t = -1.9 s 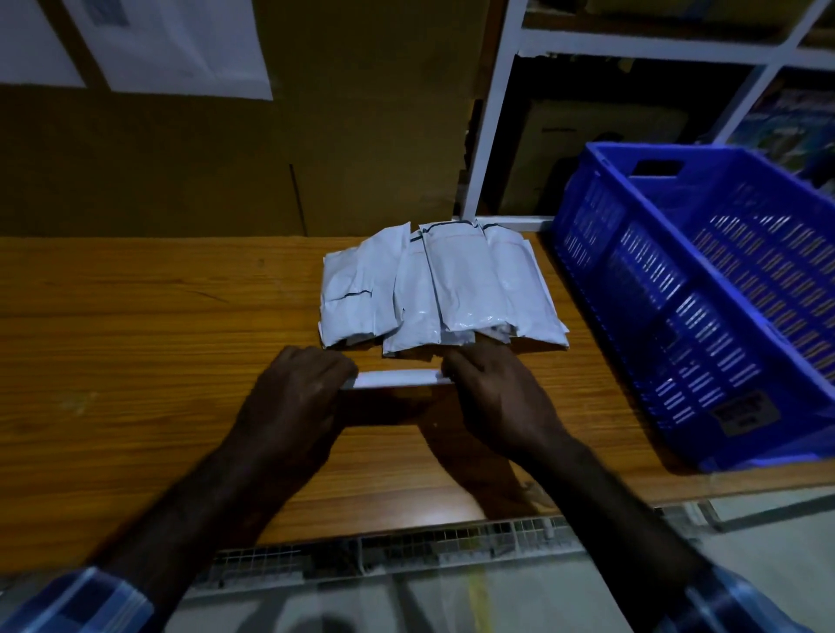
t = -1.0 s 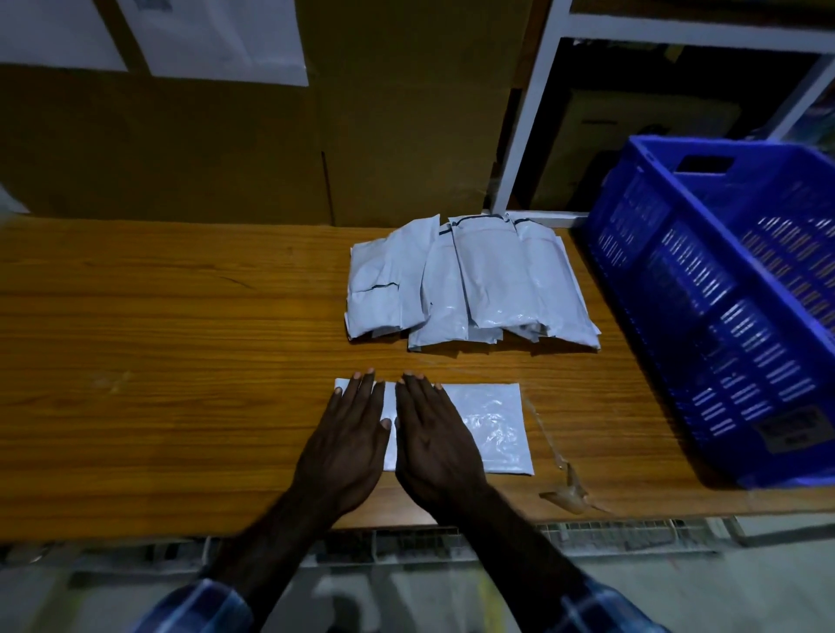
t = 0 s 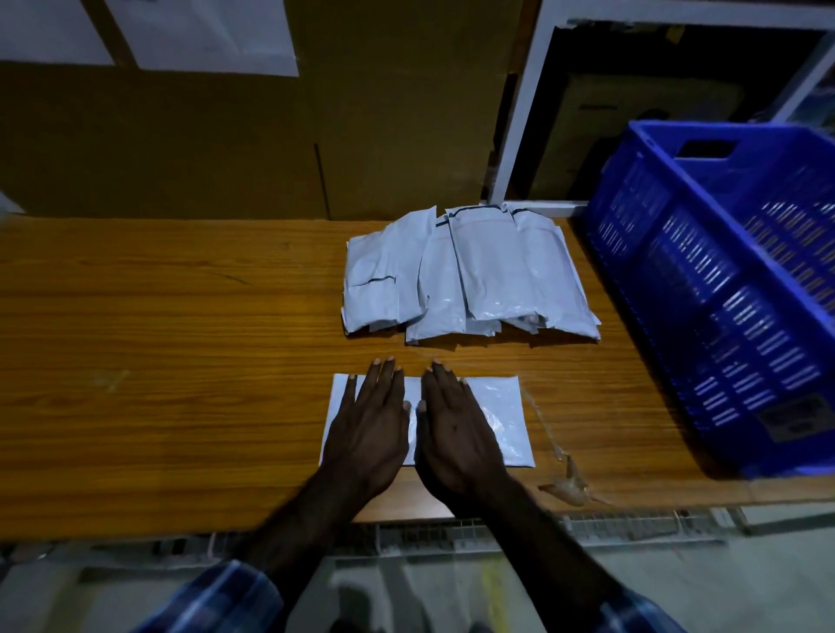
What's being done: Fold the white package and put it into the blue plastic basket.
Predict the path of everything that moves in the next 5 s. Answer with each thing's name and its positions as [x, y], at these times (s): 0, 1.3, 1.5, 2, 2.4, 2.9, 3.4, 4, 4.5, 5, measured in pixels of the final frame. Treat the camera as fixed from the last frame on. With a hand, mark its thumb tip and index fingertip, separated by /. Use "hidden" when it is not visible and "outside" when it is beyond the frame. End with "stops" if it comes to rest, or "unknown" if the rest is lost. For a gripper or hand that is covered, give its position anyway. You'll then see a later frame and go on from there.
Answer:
white plastic mailer package: [425, 420] [423, 425] [423, 423] [425, 423] [425, 425] [425, 423] [425, 422] [420, 422] [419, 400] [418, 395]
left hand: [402, 403]/[393, 375] [450, 401]/[444, 374] [453, 406]/[447, 376] [422, 404]/[421, 380] [377, 408]/[368, 365] [424, 410]/[418, 375] [414, 399]/[409, 367] [383, 429]/[366, 376] [393, 444]/[386, 383] [359, 416]/[376, 382]
right hand: [427, 410]/[433, 374] [474, 396]/[482, 370] [474, 399]/[484, 370] [436, 406]/[437, 378] [483, 401]/[502, 366] [436, 409]/[445, 377] [435, 402]/[448, 369] [464, 438]/[481, 387] [462, 418]/[467, 392] [454, 440]/[449, 388]

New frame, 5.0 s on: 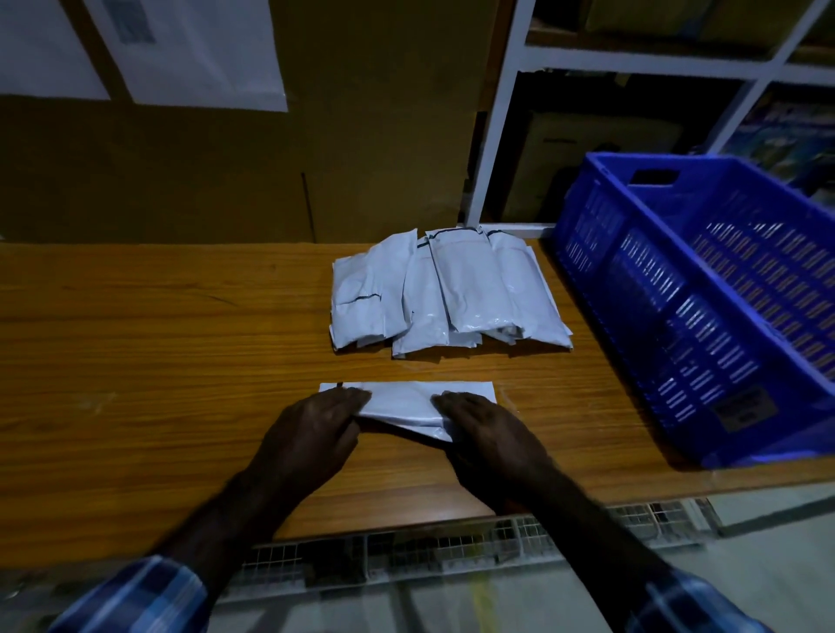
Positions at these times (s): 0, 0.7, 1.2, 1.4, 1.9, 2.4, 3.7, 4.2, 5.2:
white plastic mailer package: [406, 406] [479, 328] [785, 179] [800, 196] [721, 258] [665, 299] [792, 297] hidden hidden
white plastic mailer package: [471, 279] [471, 279] [471, 279] [471, 279] [471, 279] [471, 279] [471, 279] [471, 279] [431, 303]
left hand: [350, 427]/[366, 394] [402, 359]/[451, 314] [684, 166]/[727, 149] [726, 164]/[769, 155] [693, 211]/[710, 223] [634, 247]/[636, 258] [677, 233]/[667, 216] [395, 396]/[356, 374] [336, 378]/[317, 358]
right hand: [442, 446]/[435, 396] [559, 346]/[533, 306] outside outside [798, 287]/[771, 240] [705, 307]/[695, 287] [761, 180]/[755, 173] [513, 311]/[514, 294] [492, 332]/[475, 298]

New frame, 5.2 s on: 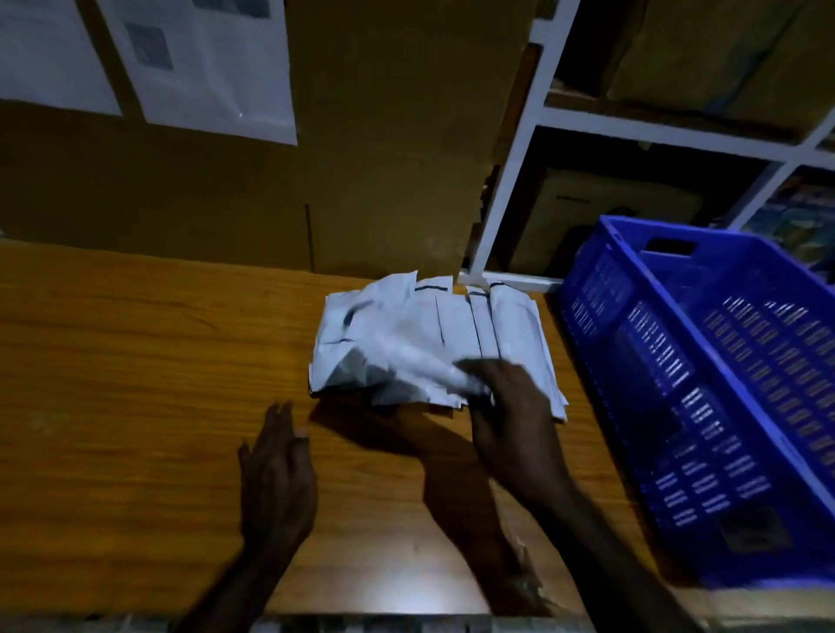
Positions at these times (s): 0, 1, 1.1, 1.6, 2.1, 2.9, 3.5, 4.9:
white plastic mailer package: [417, 355] [448, 503] [449, 503] [446, 504] stops
left hand: [299, 430]/[287, 401] [379, 500]/[371, 462] [379, 497]/[369, 464] [414, 500]/[405, 460] [435, 492]/[424, 454] [468, 496]/[454, 464] [443, 493]/[432, 457] [402, 481]/[385, 434]
right hand: [473, 402]/[458, 364] [399, 501]/[402, 463] [401, 500]/[401, 462] [434, 495]/[439, 457] [462, 483]/[463, 452] [491, 480]/[494, 452] [461, 494]/[458, 462] [504, 476]/[505, 439]

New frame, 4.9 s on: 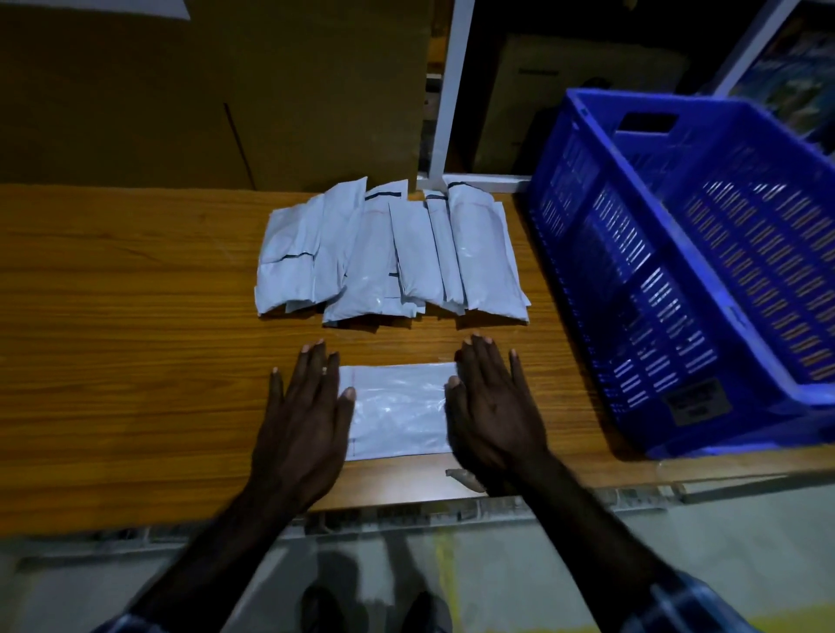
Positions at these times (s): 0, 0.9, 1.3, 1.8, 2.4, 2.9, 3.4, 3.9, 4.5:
white plastic mailer package: [398, 410] [404, 411] [395, 415] [389, 351] [400, 395] stops
left hand: [351, 390]/[336, 348] [338, 398]/[330, 362] [372, 410]/[359, 359] [326, 384]/[337, 346] [338, 390]/[333, 358] [342, 391]/[339, 351] [362, 386]/[363, 363] [378, 388]/[379, 365] [400, 387]/[395, 366]
right hand: [455, 376]/[462, 342] [492, 395]/[491, 376] [459, 422]/[447, 360] [448, 377]/[446, 350] [358, 394]/[363, 361] [356, 390]/[359, 360] [382, 397]/[388, 364] [413, 389]/[419, 365] [439, 388]/[443, 361]

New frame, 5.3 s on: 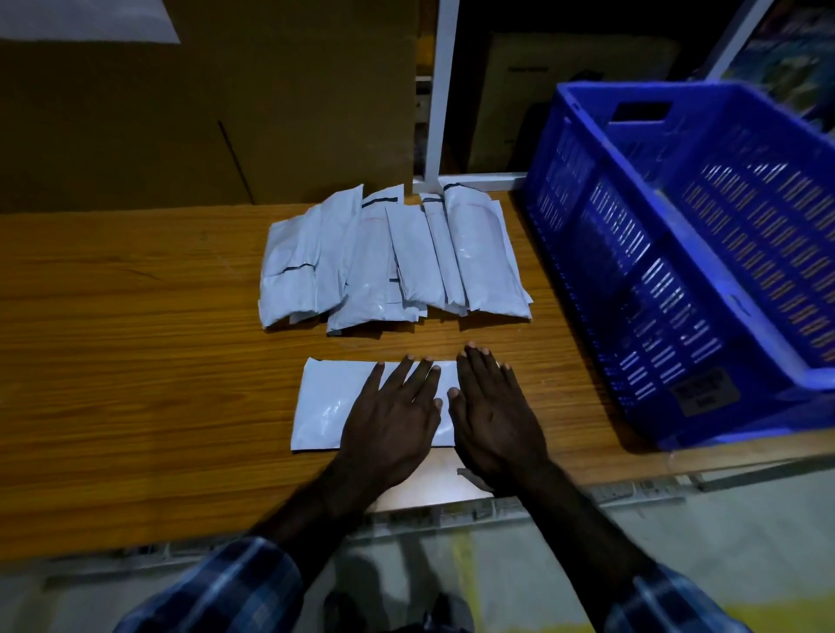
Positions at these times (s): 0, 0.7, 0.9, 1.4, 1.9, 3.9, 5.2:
white plastic mailer package: [404, 405] [400, 405] [398, 404] [401, 405] [391, 404] [711, 82] [676, 249]
left hand: [433, 403]/[427, 376] [392, 396]/[388, 368] [345, 393]/[342, 354] [391, 390]/[388, 370] [354, 381]/[348, 341] [512, 60]/[563, 8] [616, 190]/[623, 193]
right hand: [455, 389]/[465, 352] [408, 399]/[411, 367] [458, 389]/[466, 351] [406, 396]/[412, 370] [435, 385]/[444, 346] [822, 221]/[833, 116] [700, 289]/[696, 245]

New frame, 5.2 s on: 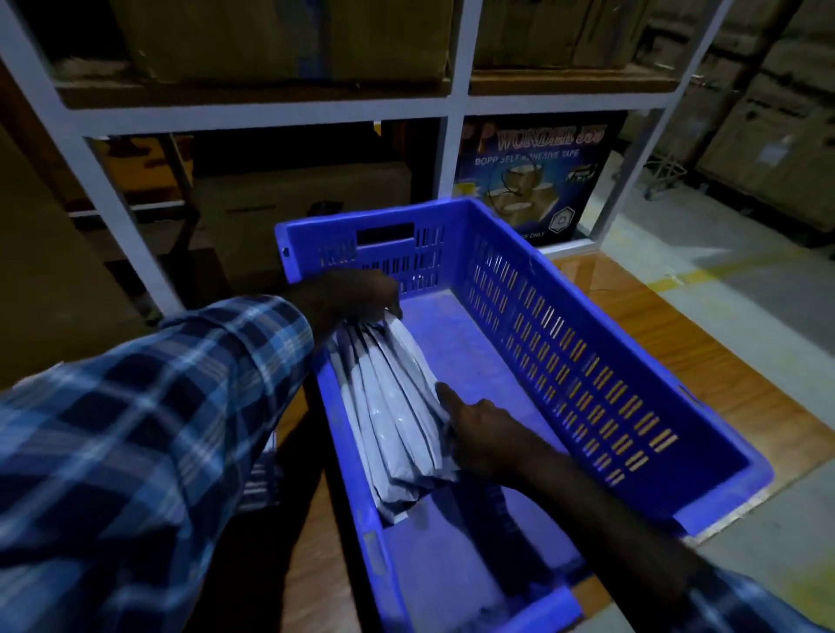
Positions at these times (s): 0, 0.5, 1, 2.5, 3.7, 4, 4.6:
left hand: [373, 316]/[387, 313] [375, 315]/[396, 311] [291, 319]/[304, 264] outside outside outside outside
right hand: [450, 431]/[444, 375] [432, 402]/[448, 370] [377, 319]/[388, 291] outside outside outside outside

